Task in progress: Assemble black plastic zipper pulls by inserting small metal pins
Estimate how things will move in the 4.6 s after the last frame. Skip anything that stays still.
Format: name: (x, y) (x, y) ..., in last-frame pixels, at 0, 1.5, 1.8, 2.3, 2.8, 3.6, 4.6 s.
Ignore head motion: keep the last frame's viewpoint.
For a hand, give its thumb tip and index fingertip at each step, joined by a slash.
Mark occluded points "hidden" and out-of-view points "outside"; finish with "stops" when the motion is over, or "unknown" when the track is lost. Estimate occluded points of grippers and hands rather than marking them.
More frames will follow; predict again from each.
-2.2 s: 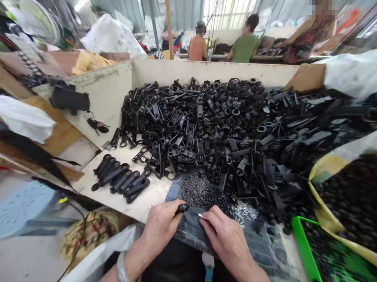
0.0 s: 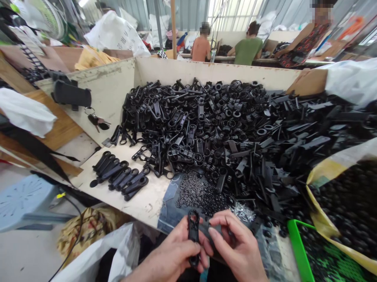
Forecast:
black plastic ring-ended pull: (193, 237) (192, 222) (193, 220) (194, 221) (194, 221) (185, 211) (192, 221)
thin metal pin tool: (222, 232) hidden (206, 223) (200, 228) (198, 227) (209, 234) (250, 193)
left hand: (204, 252)/(206, 230) (196, 225)/(202, 228) (197, 223)/(200, 230) (198, 223)/(201, 227) (198, 223)/(199, 231) (189, 220)/(187, 206) (197, 212)/(200, 207)
right hand: (212, 227)/(210, 227) (206, 234)/(194, 227) (222, 238)/(204, 220) (213, 240)/(198, 230) (208, 236)/(193, 232) (222, 247)/(209, 229) (256, 198)/(249, 199)

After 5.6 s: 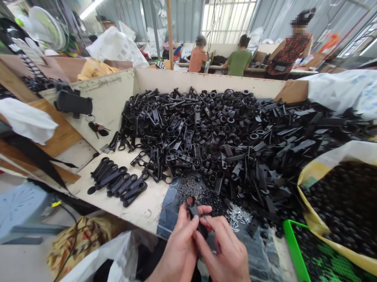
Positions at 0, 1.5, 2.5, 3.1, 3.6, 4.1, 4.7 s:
black plastic ring-ended pull: hidden hidden (189, 200) (202, 228) (202, 231) (203, 236) (206, 241)
left hand: (198, 213)/(199, 204) (140, 182)/(142, 176) (191, 185)/(195, 185) (208, 213)/(207, 211) (214, 233)/(214, 229) (214, 241)/(217, 239) (213, 249)/(216, 247)
right hand: (199, 228)/(198, 222) (222, 188)/(224, 198) (209, 191)/(208, 188) (211, 219)/(204, 207) (216, 225)/(208, 224) (215, 230)/(208, 230) (217, 238)/(211, 238)

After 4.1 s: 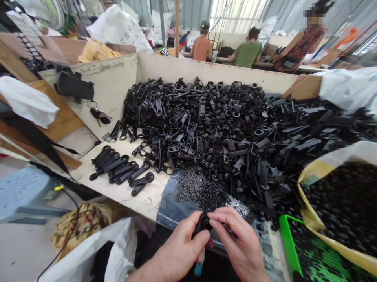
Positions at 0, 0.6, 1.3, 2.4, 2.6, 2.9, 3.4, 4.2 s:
black plastic ring-ended pull: (201, 225) (204, 230) (196, 224) (194, 236) (193, 238) (192, 247) (177, 216) (174, 206)
left hand: (213, 229)/(215, 228) (211, 237)/(213, 236) (201, 236)/(203, 222) (205, 244)/(203, 240) (204, 243)/(204, 240) (200, 252)/(200, 248) (173, 217)/(180, 218) (185, 203)/(183, 222)
right hand: (214, 220)/(208, 219) (215, 227)/(209, 226) (207, 216)/(201, 211) (199, 232)/(190, 228) (200, 233)/(192, 233) (199, 244)/(190, 231) (213, 209)/(208, 212) (200, 208)/(196, 215)

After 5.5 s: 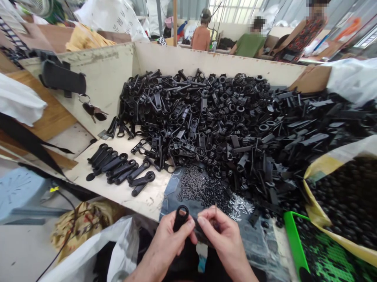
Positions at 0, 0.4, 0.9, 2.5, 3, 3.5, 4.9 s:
black plastic ring-ended pull: (180, 219) (172, 217) (193, 219) (186, 226) (186, 232) (181, 226) (173, 241)
thin metal pin tool: (216, 209) (207, 208) (217, 214) hidden outside hidden (196, 208)
left hand: (196, 215)/(192, 224) (188, 212)/(185, 220) (189, 216)/(198, 218) (180, 220)/(195, 223) (179, 225)/(192, 228) (175, 220)/(186, 221) (166, 232)/(180, 234)
right hand: (198, 214)/(197, 222) (217, 206)/(205, 199) (227, 215)/(214, 206) unknown

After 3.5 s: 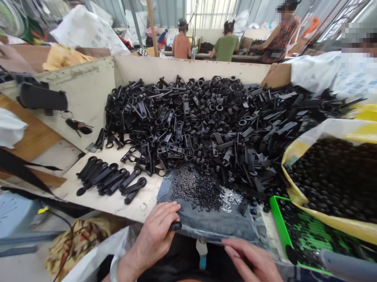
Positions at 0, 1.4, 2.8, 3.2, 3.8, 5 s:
black plastic ring-ended pull: (175, 226) (168, 242) (173, 223) (176, 227) (179, 217) (189, 224)
thin metal pin tool: hidden (188, 207) (206, 198) (207, 200) hidden (207, 227)
left hand: (169, 221)/(179, 221) (161, 235)/(174, 234) (189, 207)/(187, 218) (190, 208)/(190, 221) (195, 209)/(194, 220) (198, 236)/(188, 210)

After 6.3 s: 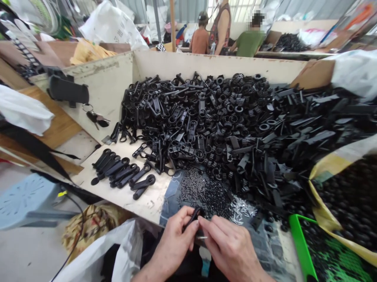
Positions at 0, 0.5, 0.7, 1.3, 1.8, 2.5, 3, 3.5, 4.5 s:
black plastic ring-ended pull: (193, 219) (193, 216) (192, 216) (193, 216) (192, 219) (176, 204) (198, 215) (199, 219) hidden
thin metal pin tool: (201, 237) (202, 221) (202, 222) (200, 222) (199, 223) (275, 181) (282, 209) hidden hidden
left hand: (201, 218)/(201, 221) (198, 214)/(198, 215) (198, 215)/(198, 215) (198, 216)/(200, 217) (197, 217)/(197, 215) (185, 196)/(179, 194) (196, 203)/(202, 201) (196, 207)/(199, 204) unknown
right hand: (209, 225)/(199, 221) (214, 231)/(199, 225) (211, 232)/(198, 227) (210, 235)/(196, 229) (212, 244)/(196, 225) (270, 188)/(266, 188) (258, 203)/(252, 197) (215, 228)/(202, 220) (212, 227)/(208, 219)

